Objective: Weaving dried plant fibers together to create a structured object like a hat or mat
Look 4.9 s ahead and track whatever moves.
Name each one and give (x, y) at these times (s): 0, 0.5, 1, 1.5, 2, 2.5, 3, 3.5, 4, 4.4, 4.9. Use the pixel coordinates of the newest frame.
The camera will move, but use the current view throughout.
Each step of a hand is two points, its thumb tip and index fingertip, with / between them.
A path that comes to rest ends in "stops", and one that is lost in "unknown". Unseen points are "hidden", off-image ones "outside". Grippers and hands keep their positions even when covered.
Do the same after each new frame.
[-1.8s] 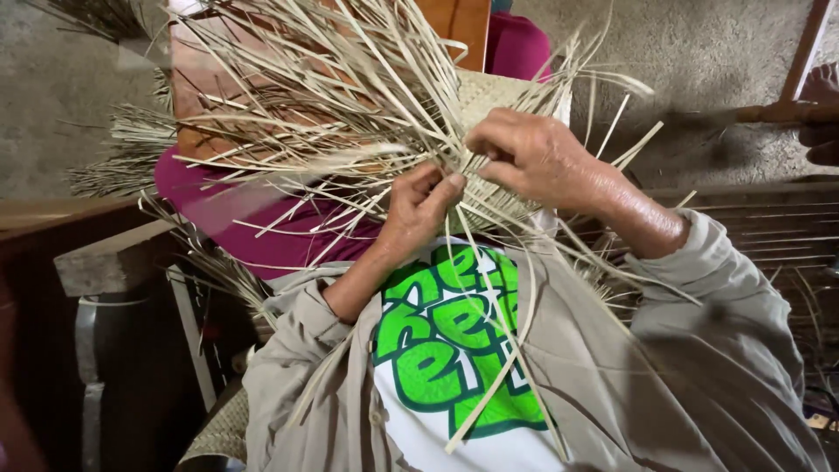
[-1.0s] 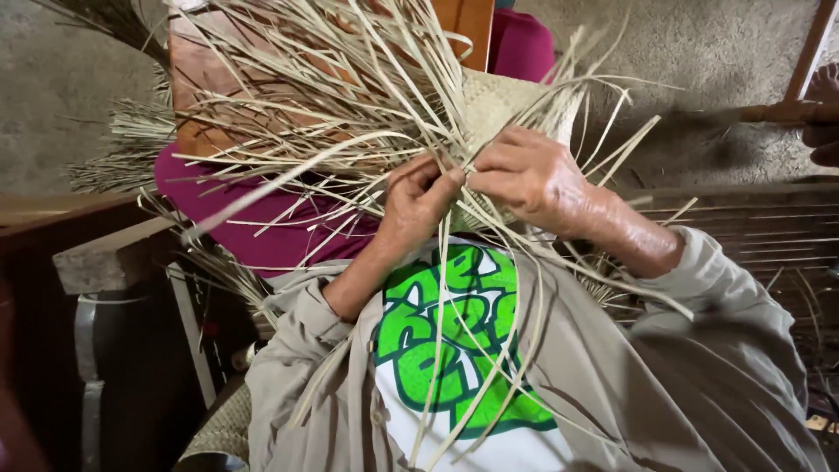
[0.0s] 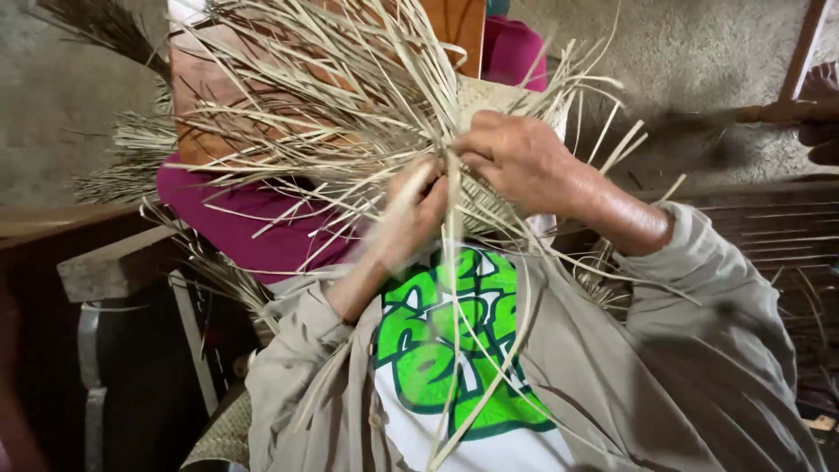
partly woven straw piece with loose fibers: (456, 126) (453, 123) (460, 88) (431, 73) (426, 72) (427, 73) (433, 80) (441, 88) stops
left hand: (456, 173)/(449, 186) (454, 170)/(449, 177) (464, 114)/(471, 134) (418, 142)/(418, 151) (441, 128)/(431, 121) (427, 138)/(419, 134) (432, 128)/(421, 133) (425, 160)/(421, 158) (433, 176)/(431, 168) stops
right hand: (463, 163)/(463, 159) (446, 161)/(462, 151) (455, 201)/(472, 165) (421, 184)/(437, 150) (433, 164)/(431, 148) (423, 137)/(429, 134) (383, 351)/(364, 363) (445, 154)/(454, 144) (435, 163)/(454, 159) (453, 161)/(464, 163) (428, 177)/(425, 169)

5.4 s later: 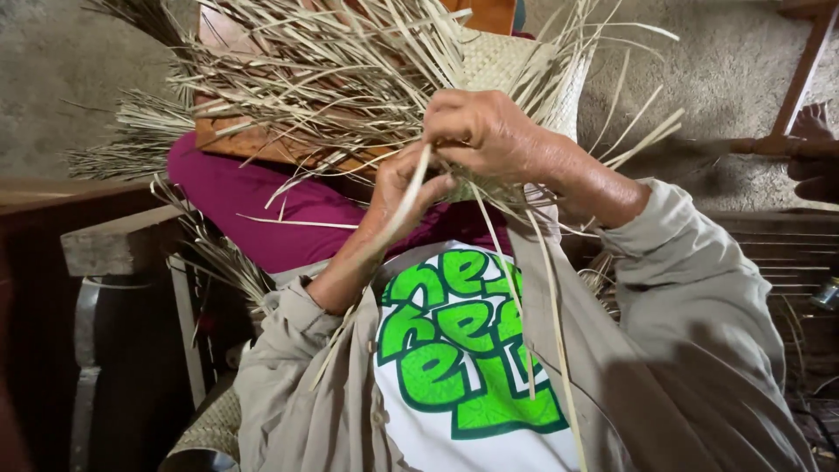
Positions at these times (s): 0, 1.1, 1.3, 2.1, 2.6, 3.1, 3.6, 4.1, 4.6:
left hand: (463, 180)/(455, 167) (456, 166)/(455, 165) (453, 165)/(455, 165) (463, 169)/(461, 164) (455, 163)/(455, 164) (465, 168)/(460, 164) stops
right hand: (433, 156)/(429, 152) (480, 131)/(506, 146) (480, 138)/(506, 147) (460, 158)/(474, 156) (477, 135)/(495, 148) (453, 149)/(480, 151) (453, 146)/(465, 141) (445, 144)/(465, 152) (466, 137)/(500, 144)

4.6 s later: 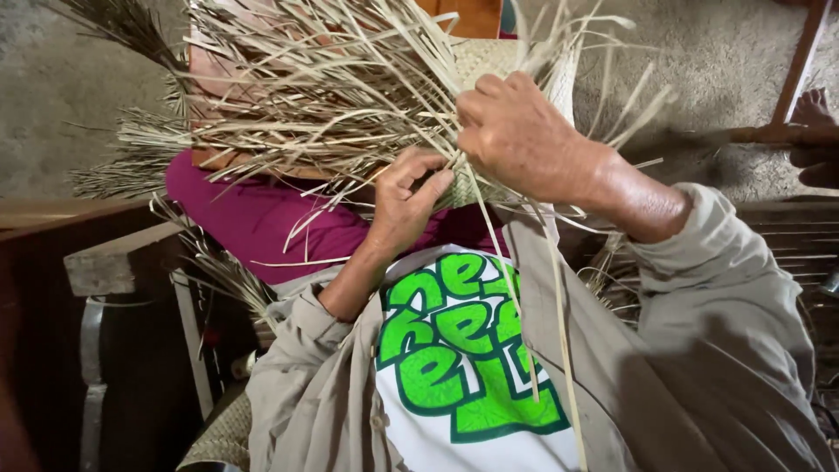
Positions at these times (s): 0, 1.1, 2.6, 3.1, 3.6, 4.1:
right hand: (457, 141)/(491, 147) (471, 159)/(496, 166) (453, 193)/(452, 189) (477, 163)/(492, 172) (476, 174)/(492, 161) (459, 163)/(477, 155)

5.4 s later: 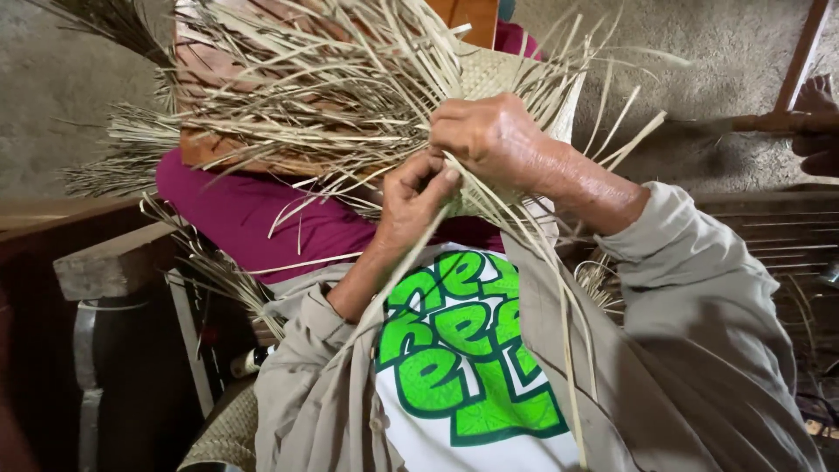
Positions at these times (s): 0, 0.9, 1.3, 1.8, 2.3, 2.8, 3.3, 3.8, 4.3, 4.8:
left hand: (458, 180)/(455, 189) (458, 172)/(449, 185) (460, 173)/(456, 178) (468, 174)/(460, 173) (466, 173)/(458, 169) (470, 173)/(466, 173) (475, 178)/(469, 169) (461, 171)/(453, 190) (464, 171)/(466, 172) (449, 155)/(453, 166)
right hand: (428, 150)/(444, 154) (440, 145)/(449, 153) (473, 167)/(482, 181) (483, 174)/(501, 172) (468, 181)/(471, 175) (479, 190)/(475, 182) (444, 170)/(457, 166) (465, 148)/(470, 148) (461, 154)/(473, 152) (492, 198)/(500, 193)

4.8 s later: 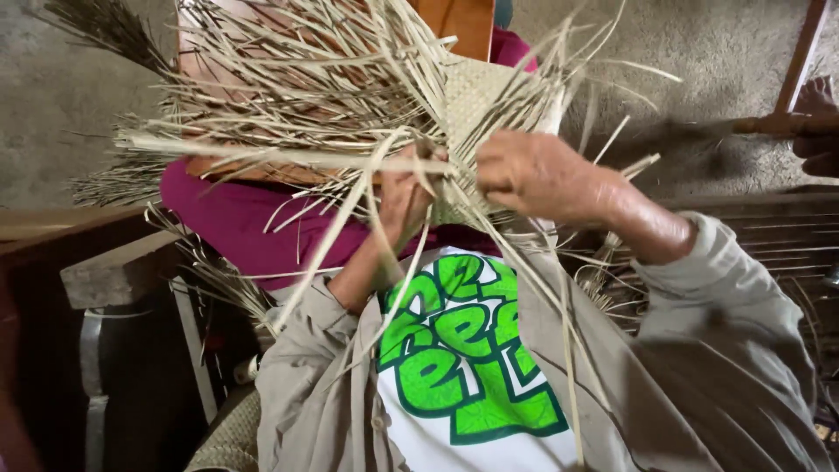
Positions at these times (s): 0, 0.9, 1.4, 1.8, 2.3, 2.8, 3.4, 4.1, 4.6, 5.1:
partly woven straw piece with loose fibers: (448, 121) (445, 119) (455, 119) (453, 119) (457, 123) (455, 126) (458, 133) (462, 130) (475, 125) (475, 131)
left hand: (443, 156)/(448, 167) (467, 158)/(454, 160) (449, 152)/(445, 161) (461, 156)/(453, 163) (443, 198)/(441, 191) (441, 196)/(444, 192) (451, 205)/(445, 217) (449, 192)/(450, 184) (460, 180)/(465, 171) (459, 186)/(464, 176)
right hand: (487, 198)/(496, 193) (453, 165)/(440, 151) (421, 310)/(393, 300) (465, 173)/(472, 142) (467, 176)/(474, 144) (484, 154)/(488, 133) (534, 92)/(533, 94) (472, 150)/(453, 141) (468, 178)/(459, 167) (459, 190)/(485, 192)

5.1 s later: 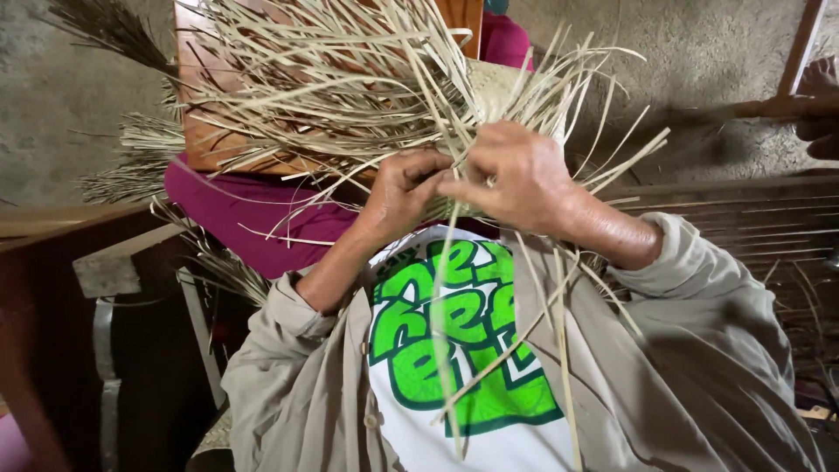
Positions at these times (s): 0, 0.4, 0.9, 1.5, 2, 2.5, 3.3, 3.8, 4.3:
left hand: (453, 175)/(457, 165) (450, 184)/(454, 171) (449, 180)/(454, 170) (455, 191)/(439, 187) (448, 182)/(445, 180) (450, 176)/(447, 173) (459, 189)/(446, 189) (452, 179)/(449, 179) (447, 176)/(450, 184)
right hand: (452, 178)/(478, 180) (479, 175)/(483, 167) (453, 175)/(444, 176) (407, 150)/(414, 150) (448, 186)/(449, 185) (461, 201)/(460, 189) (426, 156)/(428, 159) (460, 157)/(481, 162) (480, 134)/(505, 159)

